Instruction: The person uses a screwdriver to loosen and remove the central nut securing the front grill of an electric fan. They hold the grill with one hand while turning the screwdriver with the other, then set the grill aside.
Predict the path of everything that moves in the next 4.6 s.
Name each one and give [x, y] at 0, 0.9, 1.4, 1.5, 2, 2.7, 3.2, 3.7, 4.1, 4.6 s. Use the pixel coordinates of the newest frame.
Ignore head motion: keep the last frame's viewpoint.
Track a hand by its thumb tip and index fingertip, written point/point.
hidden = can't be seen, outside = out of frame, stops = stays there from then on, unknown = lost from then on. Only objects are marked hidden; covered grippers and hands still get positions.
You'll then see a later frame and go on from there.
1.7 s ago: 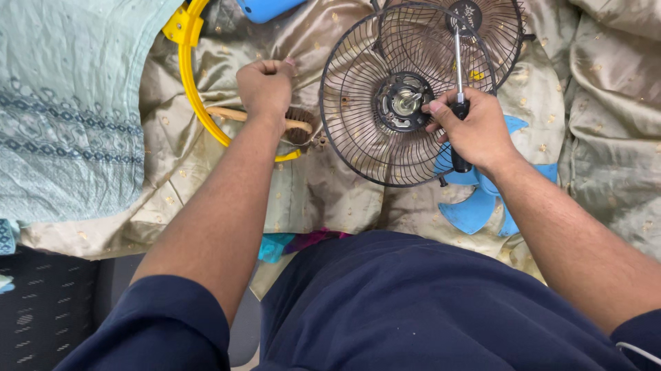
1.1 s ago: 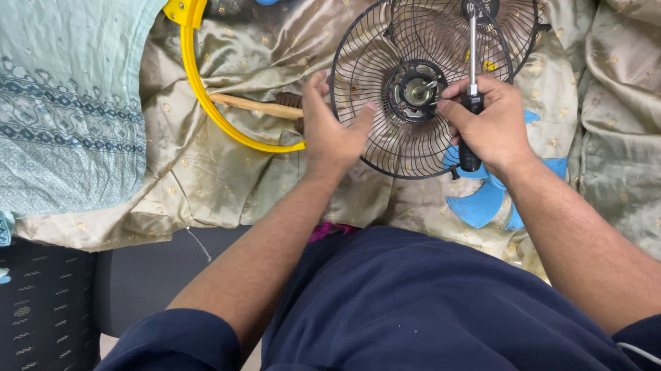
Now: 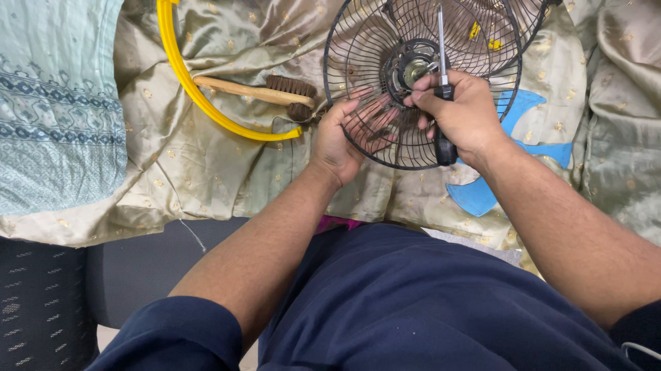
black-handled screwdriver: [444, 87] [458, 85] [451, 88] [450, 89] [444, 89] [444, 91] [444, 91] [489, 100] [508, 105] [487, 112]
black wire fan grill with metal motor hub: [418, 71] [421, 69] [420, 70] [421, 71] [422, 74] [425, 75] [425, 76] [428, 72] [431, 66] [428, 66]
left hand: [354, 100]/[371, 90] [378, 123]/[381, 96] [375, 138]/[382, 101] [373, 136]/[382, 100] [372, 135]/[380, 104] [374, 137]/[383, 107] [375, 135]/[383, 106] [379, 116]/[368, 83] [430, 100]/[427, 78] [413, 93]/[415, 84]
right hand: [417, 97]/[417, 90] [430, 91]/[431, 85] [425, 95]/[426, 89] [423, 94]/[424, 88] [416, 93]/[420, 102] [412, 91]/[423, 104] [412, 95]/[424, 105] [477, 114]/[494, 85] [510, 134]/[510, 100] [511, 139]/[510, 108]

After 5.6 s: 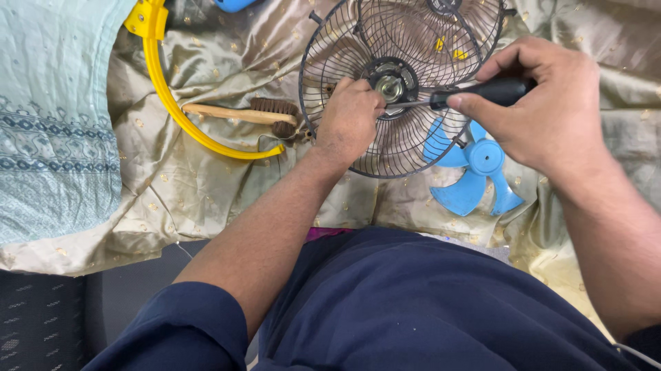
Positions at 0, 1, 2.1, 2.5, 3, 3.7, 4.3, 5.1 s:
black-handled screwdriver: [454, 99] [449, 90] [437, 81] [437, 76] [439, 70] [437, 71] [438, 72] [446, 73]
black wire fan grill with metal motor hub: [388, 88] [397, 81] [397, 76] stops
left hand: [380, 112]/[381, 109] [384, 104]/[386, 100] [386, 99]/[386, 92] stops
right hand: [460, 100]/[488, 84] [452, 102]/[453, 76] [441, 91]/[458, 37] [443, 84]/[470, 41] [444, 65]/[499, 40] [452, 78]/[474, 36] [441, 65]/[502, 57] [451, 76]/[502, 64]

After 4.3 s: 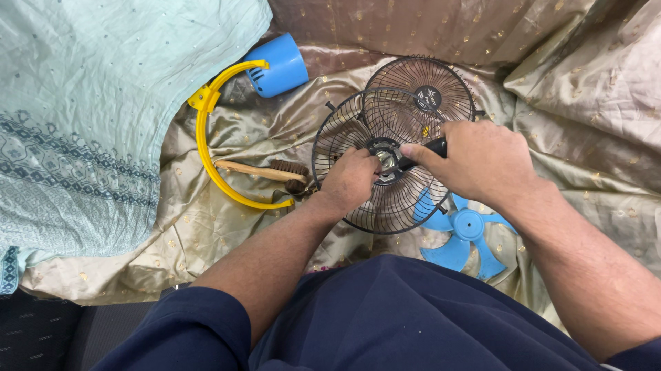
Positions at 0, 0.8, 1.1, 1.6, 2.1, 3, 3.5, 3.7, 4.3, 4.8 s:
black-handled screwdriver: [412, 160] [418, 161] [422, 165] [443, 143] [431, 148] [424, 146] [421, 142] [424, 145] [429, 143] [429, 143]
black wire fan grill with metal motor hub: [384, 161] [385, 162] [385, 166] [377, 171] stops
left hand: [375, 178]/[377, 173] [377, 180]/[378, 172] [375, 185]/[377, 170] [382, 200]/[375, 155] [383, 201]/[381, 158] stops
right hand: [413, 155]/[456, 153] [421, 163]/[458, 158] [425, 165]/[450, 153] [448, 141]/[472, 132] [437, 147]/[455, 134] [428, 154]/[434, 133] [421, 148]/[443, 125] [426, 146]/[466, 137] [436, 144]/[468, 130] [432, 138]/[468, 136]

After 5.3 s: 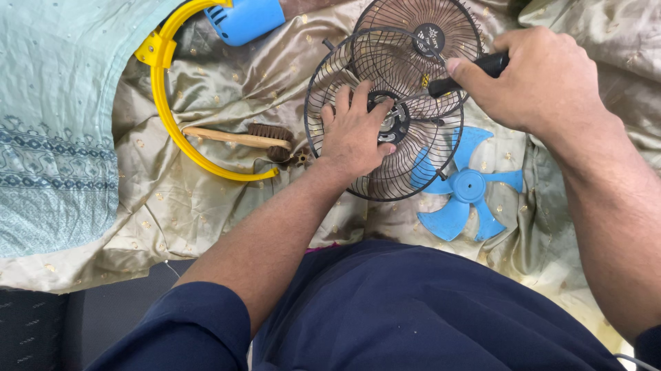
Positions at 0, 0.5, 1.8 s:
black-handled screwdriver: [450, 82] [451, 87] [479, 104]
left hand: [393, 153]/[389, 102] [391, 150]/[385, 104] [382, 113]/[380, 106]
right hand: [457, 77]/[500, 79] [463, 81]/[497, 88] [448, 177]/[488, 163]

